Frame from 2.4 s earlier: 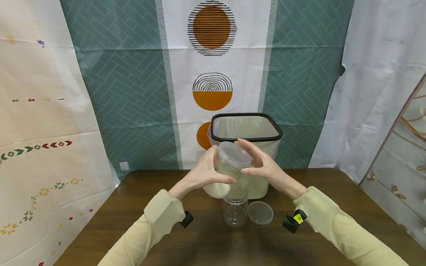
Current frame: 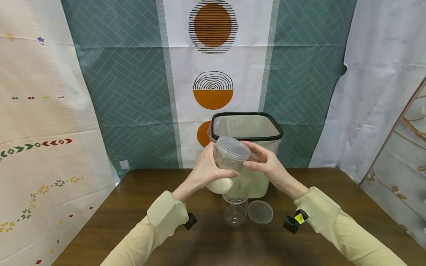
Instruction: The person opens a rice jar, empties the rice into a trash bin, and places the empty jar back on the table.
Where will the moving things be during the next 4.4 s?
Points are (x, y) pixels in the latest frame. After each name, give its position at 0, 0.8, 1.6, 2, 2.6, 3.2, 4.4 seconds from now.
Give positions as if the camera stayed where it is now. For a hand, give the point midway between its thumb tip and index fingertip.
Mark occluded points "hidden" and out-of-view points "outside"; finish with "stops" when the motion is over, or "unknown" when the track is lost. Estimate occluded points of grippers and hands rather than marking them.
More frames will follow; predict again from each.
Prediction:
right hand: (241, 152) (235, 149) (242, 149) (240, 151) (235, 146) (242, 147) (237, 151)

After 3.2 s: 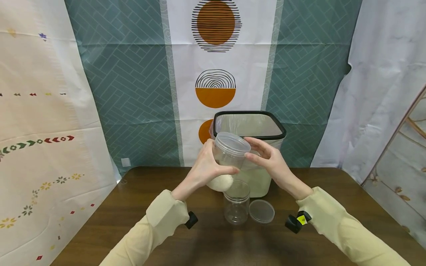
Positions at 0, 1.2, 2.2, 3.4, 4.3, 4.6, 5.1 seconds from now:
clear plastic rice jar: (226, 164) (232, 171) (230, 168) (228, 170) (210, 168) (209, 169) (204, 167)
clear round jar lid: (233, 143) (242, 150) (239, 147) (249, 146) (273, 158) (281, 162) (287, 177)
left hand: (227, 158) (234, 165) (232, 162) (231, 163) (213, 162) (212, 164) (207, 163)
right hand: (245, 146) (239, 150) (242, 150) (248, 146) (274, 159) (282, 164) (286, 177)

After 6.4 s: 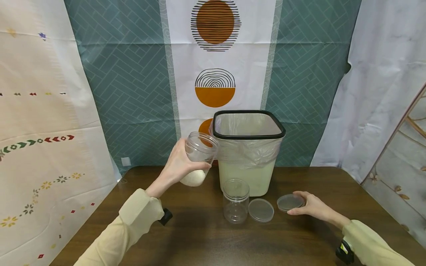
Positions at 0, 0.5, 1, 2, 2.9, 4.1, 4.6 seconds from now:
clear plastic rice jar: (197, 159) (187, 151) (185, 150) (185, 152) (185, 147) (181, 137) (178, 135)
left hand: (199, 153) (187, 146) (184, 146) (184, 146) (184, 142) (179, 132) (177, 131)
right hand: (291, 202) (290, 206) (290, 210) (289, 208) (289, 174) (290, 138) (289, 129)

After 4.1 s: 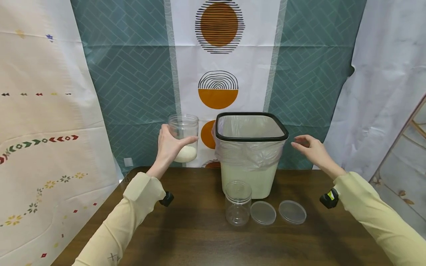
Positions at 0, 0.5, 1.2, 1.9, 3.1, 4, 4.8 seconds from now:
clear plastic rice jar: (184, 138) (181, 136) (186, 133) (190, 133) (199, 122) (207, 114) (207, 113)
left hand: (182, 134) (180, 133) (185, 129) (188, 128) (198, 118) (207, 113) (210, 112)
right hand: (293, 141) (292, 131) (282, 121) (277, 124) (277, 124) unknown

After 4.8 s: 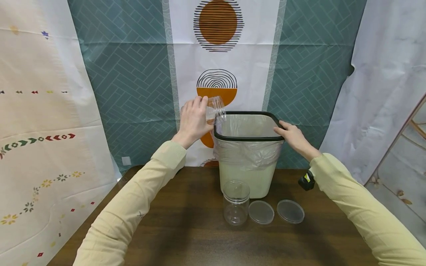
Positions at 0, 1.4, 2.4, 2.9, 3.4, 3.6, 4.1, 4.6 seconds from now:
clear plastic rice jar: (205, 112) (210, 112) (212, 112) (221, 110) (225, 101) (225, 111) stops
left hand: (208, 111) (211, 108) (215, 107) (229, 108) (231, 102) (232, 109) stops

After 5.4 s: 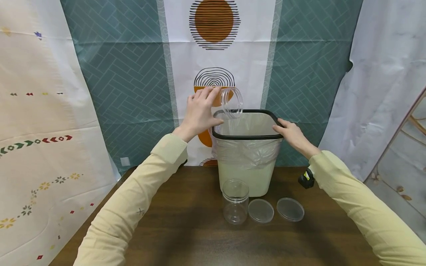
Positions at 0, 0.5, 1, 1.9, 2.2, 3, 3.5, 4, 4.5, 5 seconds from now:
clear plastic rice jar: (219, 103) (214, 105) (206, 112) (191, 146) (191, 157) (199, 191) (201, 199) stops
left hand: (220, 105) (214, 102) (206, 107) (189, 145) (190, 155) (196, 189) (199, 197) stops

